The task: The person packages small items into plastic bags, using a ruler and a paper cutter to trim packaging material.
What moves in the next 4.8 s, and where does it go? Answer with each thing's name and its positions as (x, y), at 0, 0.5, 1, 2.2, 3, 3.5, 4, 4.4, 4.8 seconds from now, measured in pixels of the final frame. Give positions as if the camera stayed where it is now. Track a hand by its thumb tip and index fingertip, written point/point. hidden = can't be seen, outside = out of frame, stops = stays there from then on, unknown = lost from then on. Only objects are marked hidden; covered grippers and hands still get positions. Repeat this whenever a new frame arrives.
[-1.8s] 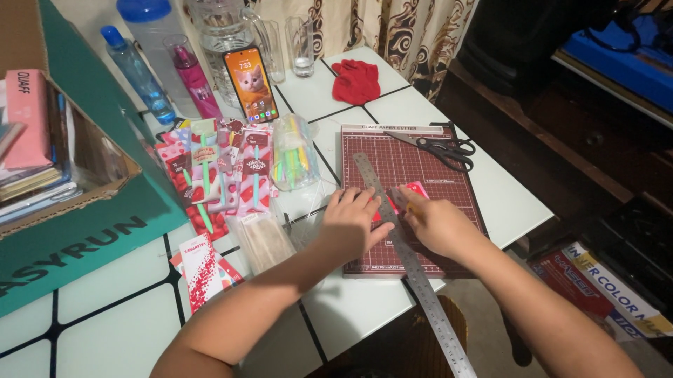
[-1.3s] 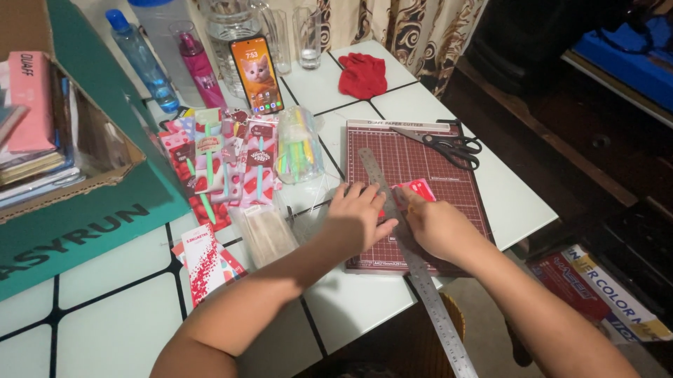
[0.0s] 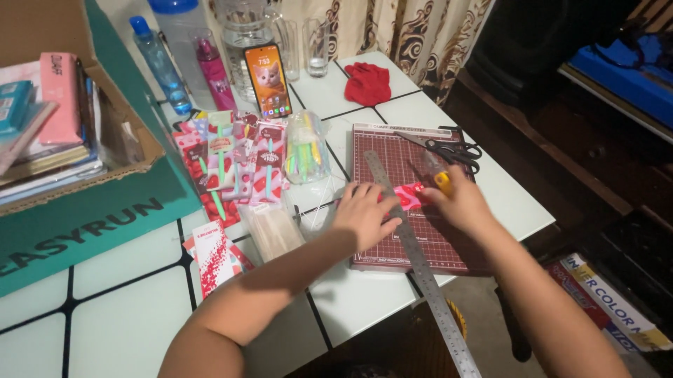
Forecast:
yellow utility knife: (442, 180) (438, 177) (442, 179) (441, 179) (421, 202) stops
left hand: (399, 221)/(397, 200) (409, 251)/(416, 234) (405, 227)/(383, 187) (405, 233)/(387, 191) (407, 233)/(389, 191) (408, 233)/(390, 193) (407, 234)/(389, 192) (407, 234)/(390, 190) (407, 234)/(402, 206)
right hand: (422, 192)/(442, 179) (421, 194)/(442, 175) (428, 195)/(444, 174) (430, 195)/(442, 175) (419, 208)/(412, 188) (419, 211)/(413, 191) (419, 209)/(412, 189) stops

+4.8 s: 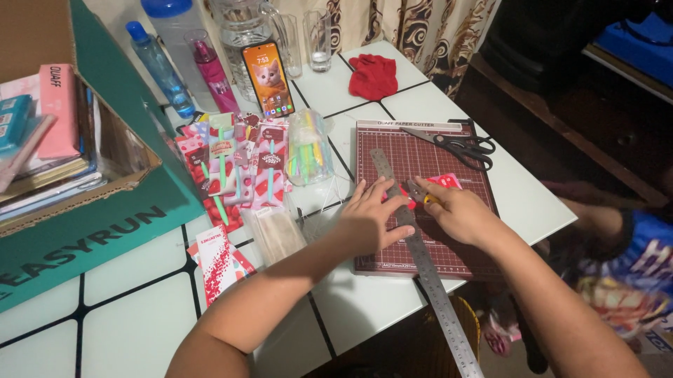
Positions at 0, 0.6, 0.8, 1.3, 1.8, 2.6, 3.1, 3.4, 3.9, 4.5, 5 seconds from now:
long steel ruler: (426, 271) (426, 271) (427, 271) (427, 271) (428, 271) (429, 269) (429, 268) (427, 267) (426, 266) (426, 256) (435, 239)
yellow utility knife: (427, 197) (428, 199) (429, 199) (427, 198) (426, 199) (424, 199) (424, 199) (423, 204) (427, 213) (435, 149) (441, 149)
left hand: (412, 231)/(407, 201) (413, 229)/(406, 201) (414, 229)/(406, 201) (419, 230)/(396, 190) (416, 231)/(393, 184) (418, 229)/(393, 184) (417, 226)/(393, 184) (415, 223)/(393, 182) (415, 221)/(392, 180) (413, 218)/(393, 178) (379, 197)/(382, 166)
right hand: (426, 203)/(416, 181) (427, 208)/(417, 185) (428, 205)/(418, 182) (427, 206)/(417, 185) (426, 205)/(417, 183) (420, 206)/(412, 183) (416, 205)/(411, 184) (418, 212)/(417, 194) (424, 223)/(423, 204) (435, 158)/(436, 143) (434, 276)/(436, 240)

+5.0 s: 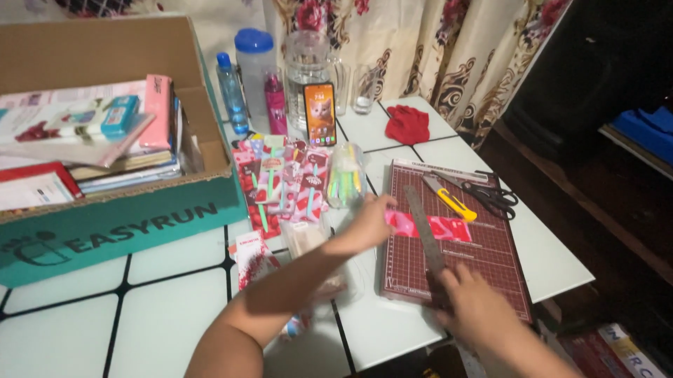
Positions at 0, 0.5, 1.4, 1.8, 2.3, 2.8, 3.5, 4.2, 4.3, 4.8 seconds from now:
long steel ruler: (441, 280) (463, 285) (474, 286) stops
red and pink Valentine card: (427, 227) (356, 189) (414, 227) (409, 235) stops
left hand: (392, 232)/(398, 204) (328, 183)/(340, 168) (334, 196)/(338, 189) (346, 197)/(344, 185) (343, 193)/(342, 185) (343, 190)/(342, 186) (347, 193)/(363, 175) (356, 192)/(356, 189) stops
right hand: (436, 317)/(442, 281) (444, 278)/(435, 253) (415, 234)/(411, 248) (418, 238)/(418, 239) stops

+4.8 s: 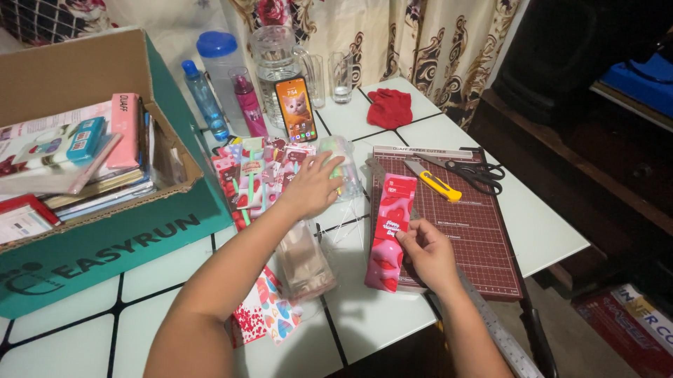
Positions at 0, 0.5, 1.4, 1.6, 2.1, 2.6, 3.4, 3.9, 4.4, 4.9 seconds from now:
red and pink Valentine card: (390, 232) (391, 232) (390, 233) (390, 230) (396, 227) (410, 233) (402, 218) (404, 220) (405, 221) (404, 230)
light blue pen: hidden hidden hidden (345, 185) (366, 207) (399, 227) (440, 213) (471, 195) (464, 198) (460, 199)
left hand: (335, 192)/(338, 186) (339, 193)/(344, 184) (346, 200)/(343, 199) (348, 207)/(347, 200) (352, 172)/(355, 171) (385, 186)/(388, 190) (396, 212)/(404, 200) (396, 236)/(407, 201) (394, 231)/(411, 197) (398, 233)/(414, 212)
right hand: (402, 234)/(403, 232) (403, 234)/(403, 233) (401, 234)/(402, 232) (401, 232)/(402, 230) (408, 226)/(406, 221) (415, 229)/(432, 204) (442, 214)/(434, 210) (472, 194)/(472, 185) (464, 195)/(466, 189) (460, 197)/(462, 183)

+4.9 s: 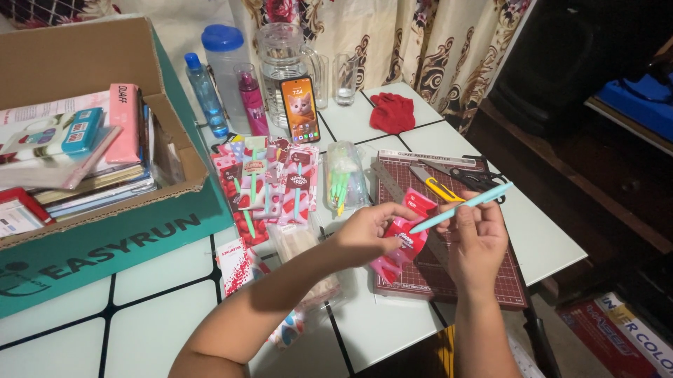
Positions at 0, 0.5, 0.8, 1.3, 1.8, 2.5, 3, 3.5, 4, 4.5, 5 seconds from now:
red and pink Valentine card: (404, 237) (395, 243) (393, 225) (389, 209) (397, 212) (399, 211) (397, 210) (400, 208) (406, 201) (401, 215) (380, 240)
light blue pen: (462, 208) (444, 199) (421, 165) (422, 148) (424, 157) (417, 168) (405, 192) (402, 204) (405, 207) (401, 219) (380, 242)
pack of clear plastic bags: (304, 258) (304, 258) (304, 258) (304, 258) (304, 258) (304, 258) (304, 258) (304, 258) (304, 258) (304, 258) (286, 261)
left hand: (398, 240)/(415, 219) (399, 252)/(414, 217) (389, 244)/(403, 195) (390, 223)/(398, 173) (394, 230)/(406, 175) (392, 228)/(403, 171) (394, 229)/(403, 169) (391, 220)/(398, 164) (393, 223)/(396, 163) (371, 224)/(378, 168) (300, 304)/(302, 297)
right hand: (462, 206)/(464, 192) (437, 201)/(457, 172) (413, 170)/(427, 142) (410, 154)/(421, 134) (418, 153)/(429, 118) (408, 160)/(418, 120) (423, 155)/(412, 140) (406, 176)/(408, 164) (417, 159)/(421, 158) (416, 187)/(417, 194) (417, 236)/(413, 233)

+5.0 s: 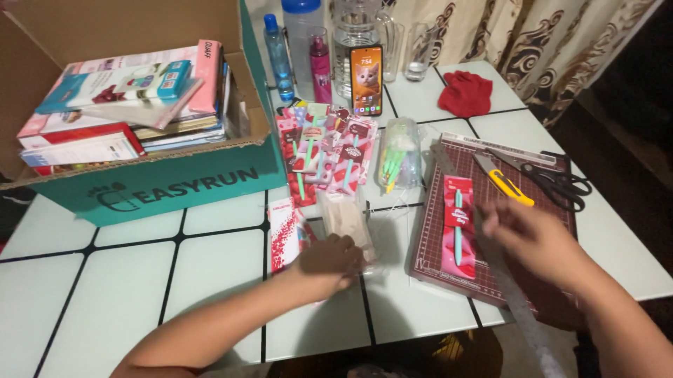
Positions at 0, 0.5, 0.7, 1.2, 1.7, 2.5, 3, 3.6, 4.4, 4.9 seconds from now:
left hand: (349, 273)/(352, 268) (323, 266)/(351, 268) (334, 265)/(357, 264) (338, 269)/(352, 261) (323, 266)/(338, 263) (329, 265)/(332, 264) (352, 268)/(332, 267) (343, 256)/(352, 258) (349, 240)/(339, 247) (363, 250)/(349, 247)

